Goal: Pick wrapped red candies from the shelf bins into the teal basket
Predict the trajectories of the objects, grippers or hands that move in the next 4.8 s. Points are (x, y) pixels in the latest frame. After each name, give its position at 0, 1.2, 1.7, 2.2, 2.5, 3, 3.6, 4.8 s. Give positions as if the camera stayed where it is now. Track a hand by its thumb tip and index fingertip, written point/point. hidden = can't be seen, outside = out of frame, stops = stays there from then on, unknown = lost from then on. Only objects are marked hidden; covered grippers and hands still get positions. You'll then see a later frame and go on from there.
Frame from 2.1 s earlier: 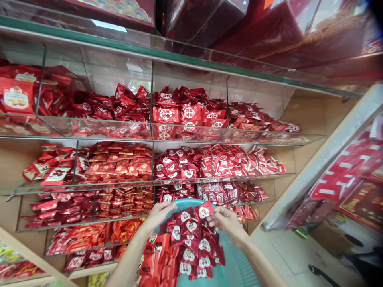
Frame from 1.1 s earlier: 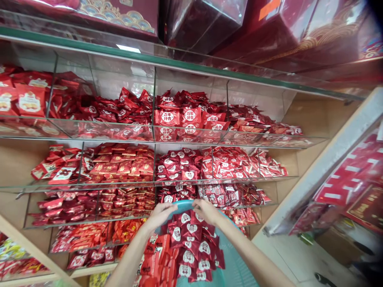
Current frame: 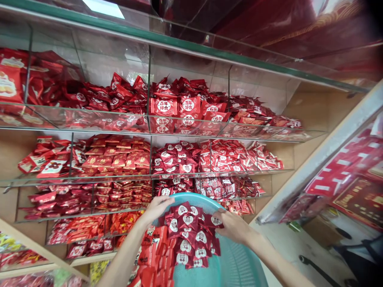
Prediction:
teal plastic basket: (200, 249) (194, 238) (193, 235) (192, 235) (192, 242) (192, 246) (189, 248) (190, 250)
dark red wrapped candy with white label: (215, 220) (204, 210) hidden hidden hidden hidden hidden hidden
dark red wrapped candy with white label: hidden hidden hidden hidden (182, 167) (196, 178) (193, 209) (183, 213)
left hand: (174, 199)/(176, 203) (174, 199)/(175, 203) (172, 200)/(174, 204) (173, 199)/(174, 204) (173, 199)/(174, 204) (173, 201)/(174, 205) (177, 215)/(172, 208) (176, 206)/(175, 211)
right hand: (219, 228)/(214, 221) (205, 218)/(201, 209) (193, 187)/(194, 192) (175, 162)/(179, 167) (177, 159)/(178, 162) (205, 178)/(209, 181) (200, 206)/(206, 210) (192, 211)/(193, 214)

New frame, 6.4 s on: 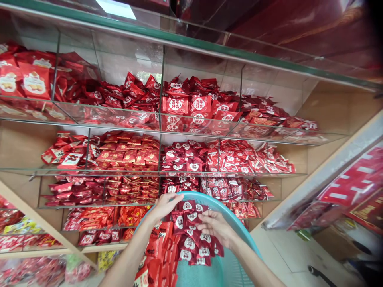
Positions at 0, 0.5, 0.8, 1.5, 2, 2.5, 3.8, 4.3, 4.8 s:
right hand: (198, 215)/(201, 217) (195, 220)/(198, 219) (192, 225)/(195, 222) (202, 175)/(203, 176) unknown

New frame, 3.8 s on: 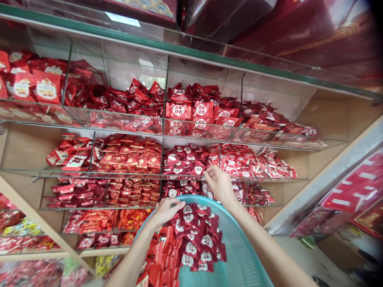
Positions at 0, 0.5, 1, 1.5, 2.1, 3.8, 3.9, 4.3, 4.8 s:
dark red wrapped candy with white label: (199, 170) (198, 169) (198, 168) (207, 171) (194, 210) (187, 203) (185, 203) (179, 201) (170, 207)
right hand: (205, 173)/(206, 175) (206, 165)/(201, 161) (207, 161)/(202, 158) (214, 160)/(211, 153) (192, 201)/(186, 195) (187, 200)/(191, 199) (184, 201)/(188, 200) (189, 196)/(189, 196) (179, 217)/(175, 216)

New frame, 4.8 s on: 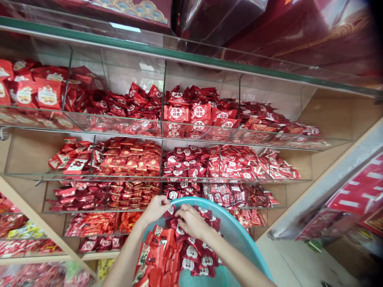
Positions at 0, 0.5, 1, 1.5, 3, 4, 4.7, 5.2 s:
left hand: (169, 205)/(169, 208) (171, 205)/(171, 209) (174, 210)/(175, 214) (172, 212)/(172, 218) (173, 214)/(171, 219) (173, 202)/(167, 217) (172, 210)/(166, 214) (172, 209)/(166, 215)
right hand: (180, 220)/(176, 219) (181, 216)/(178, 221) (182, 217)/(182, 223) (181, 216)/(181, 221) outside/(179, 267) (182, 234)/(185, 225) outside/(187, 281) outside/(196, 268)

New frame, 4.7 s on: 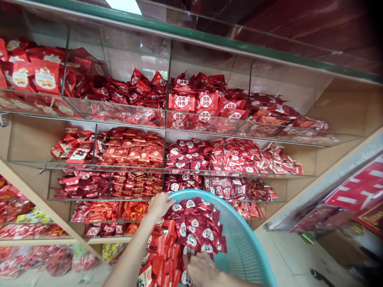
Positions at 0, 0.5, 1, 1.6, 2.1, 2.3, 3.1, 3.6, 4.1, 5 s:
right hand: outside/(187, 265) (200, 276)/(196, 255) (185, 209)/(184, 191) (194, 179)/(194, 180) (196, 167)/(194, 162) (197, 166)/(197, 163) (199, 216)/(203, 217) (200, 217)/(206, 221) (198, 217)/(206, 227) (182, 236)/(185, 240)

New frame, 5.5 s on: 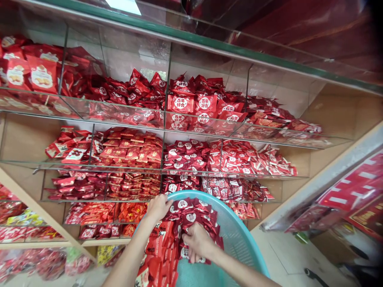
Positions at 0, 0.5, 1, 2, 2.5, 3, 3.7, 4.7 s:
teal plastic basket: (200, 246) (200, 246) (200, 245) (199, 242) (198, 240) (198, 237) (196, 236) (197, 245)
dark red wrapped candy with white label: hidden hidden hidden hidden hidden hidden (183, 151) (192, 193)
left hand: (172, 200)/(167, 205) (172, 199)/(167, 206) (172, 199)/(167, 206) (172, 199)/(167, 205) (173, 199)/(167, 205) (172, 199)/(167, 205) (173, 198)/(169, 205) (177, 191)/(178, 191)
right hand: (183, 239)/(190, 250) (180, 248)/(181, 234) (179, 257)/(178, 241) unknown

